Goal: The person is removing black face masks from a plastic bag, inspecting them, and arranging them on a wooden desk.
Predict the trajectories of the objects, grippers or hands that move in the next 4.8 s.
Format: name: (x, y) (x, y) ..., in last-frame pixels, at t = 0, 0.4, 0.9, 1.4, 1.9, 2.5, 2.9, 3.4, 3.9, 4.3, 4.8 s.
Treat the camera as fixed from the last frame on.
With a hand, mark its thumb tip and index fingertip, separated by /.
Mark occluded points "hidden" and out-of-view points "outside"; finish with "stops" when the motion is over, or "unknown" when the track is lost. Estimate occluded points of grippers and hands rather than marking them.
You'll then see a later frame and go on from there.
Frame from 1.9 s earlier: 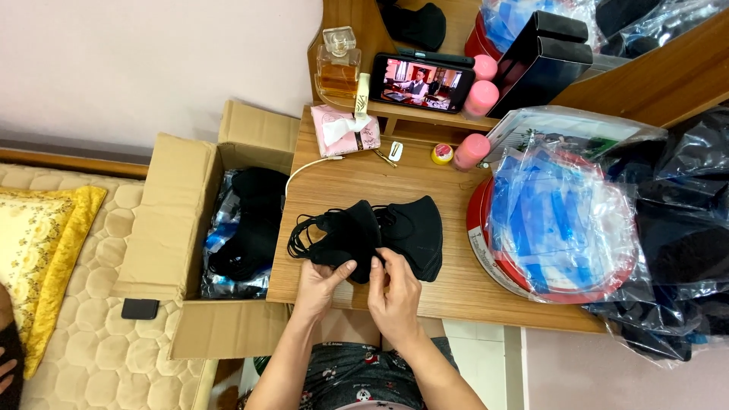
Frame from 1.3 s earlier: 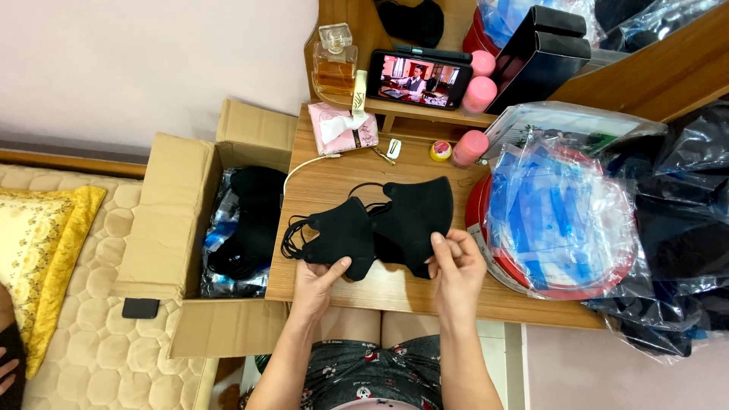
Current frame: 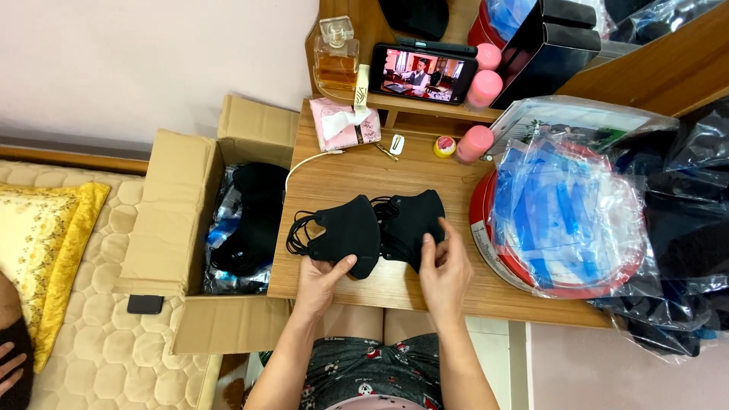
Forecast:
black face mask: hidden hidden hidden hidden (363, 229) (411, 240) (416, 226) stops
left hand: (355, 258)/(340, 231) (357, 256)/(345, 229) (357, 255)/(346, 229) (359, 255)/(349, 233) (358, 256)/(346, 232) (348, 261)/(337, 240) (345, 255)/(326, 228) (346, 257)/(329, 231) (346, 244)/(337, 235) (350, 249)/(340, 232) (351, 258)/(341, 239)
right hand: (428, 239)/(436, 223) (376, 245)/(380, 223) (370, 251)/(375, 224) (372, 244)/(378, 224) (367, 252)/(366, 247) (432, 256)/(437, 251) (438, 232)/(439, 230) (436, 236)/(447, 224) (427, 236)/(436, 222) (369, 246)/(380, 230) (371, 249)/(372, 249)

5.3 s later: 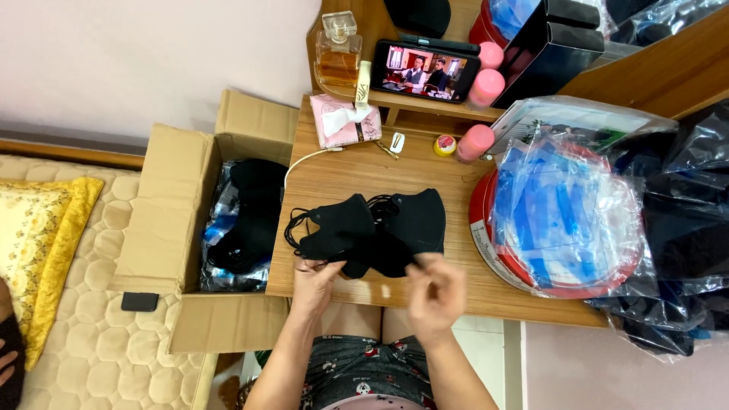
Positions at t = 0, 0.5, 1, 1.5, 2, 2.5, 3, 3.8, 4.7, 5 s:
black face mask: (382, 248) (416, 224) (417, 227) (416, 225) (421, 224) (421, 224) (421, 224) hidden hidden hidden
black face mask: hidden hidden hidden hidden hidden hidden (361, 229) (425, 222) (413, 229) (418, 225)
right hand: (415, 266)/(423, 267) (440, 229)/(445, 229) (443, 230)/(448, 230) (432, 232)/(443, 227) (370, 243)/(382, 229) (373, 243)/(377, 229) (364, 250)/(363, 246) (449, 225)/(448, 224) (434, 228)/(447, 214) (414, 233)/(419, 219)

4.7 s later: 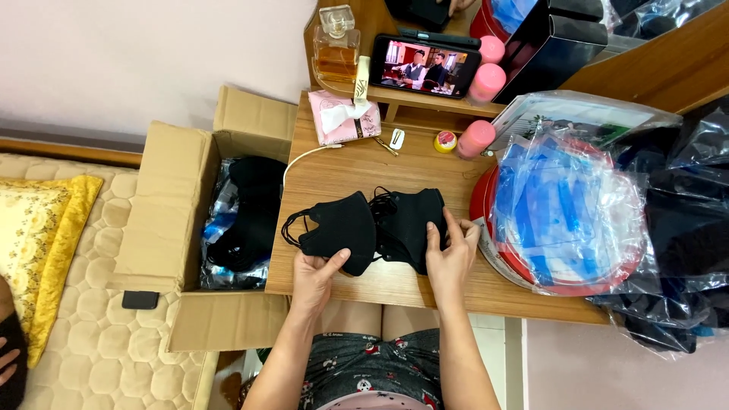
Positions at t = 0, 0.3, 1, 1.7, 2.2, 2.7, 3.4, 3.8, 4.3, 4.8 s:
black face mask: hidden hidden hidden (362, 228) (432, 219) (417, 223) stops
right hand: (434, 225)/(447, 211) (413, 230)/(418, 216) (368, 251)/(376, 230) (382, 255)/(377, 248) (451, 232)/(454, 229) (439, 226)/(447, 220) (439, 228)/(451, 216) (395, 240)/(398, 225) (364, 253)/(367, 234) (365, 253)/(369, 241)

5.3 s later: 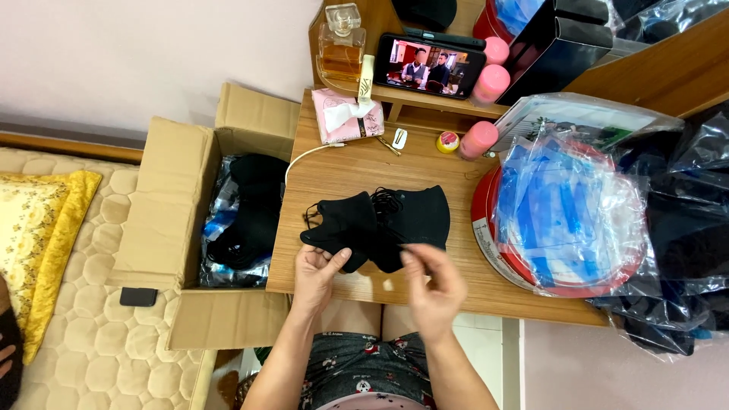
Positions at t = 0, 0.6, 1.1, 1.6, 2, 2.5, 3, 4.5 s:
small bunch of black face masks: (341, 229) (335, 226) (338, 226) (339, 226) (341, 227) (335, 236) (397, 231) hidden
thick stack of black face masks: (416, 223) (416, 223) (416, 223) (416, 223) (416, 223) (416, 223) hidden (447, 213)
black face mask: (383, 244) (419, 221) (418, 223) (417, 223) (417, 220) (417, 220) hidden hidden
left hand: (347, 254)/(335, 238) (339, 250)/(324, 230) (338, 254)/(325, 233) (343, 251)/(327, 226) (345, 250)/(329, 224) (350, 257)/(334, 235) (339, 255)/(322, 213) (412, 242)/(382, 172)
right hand: (407, 255)/(409, 247) (442, 227)/(446, 224) (444, 230)/(451, 221) (441, 229)/(453, 219) (412, 238)/(418, 222) (363, 246)/(359, 240) (425, 239)/(427, 233) (410, 243)/(434, 224)

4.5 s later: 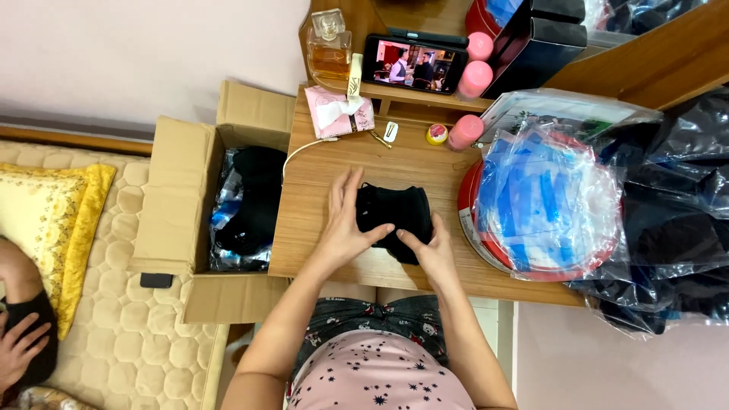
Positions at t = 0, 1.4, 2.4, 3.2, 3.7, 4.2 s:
thick stack of black face masks: (395, 220) (417, 235) (406, 235) (416, 219) (426, 214) (433, 221)
left hand: (393, 233)/(365, 170) (406, 247)/(417, 212) (407, 248)/(419, 222) (392, 220)/(381, 205) (423, 269)/(424, 233) (523, 202)/(519, 167)
right hand: (393, 233)/(418, 215) (397, 243)/(416, 221) (408, 247)/(415, 222) (407, 220)/(426, 212) (408, 213)/(413, 213) (422, 232)/(428, 213)

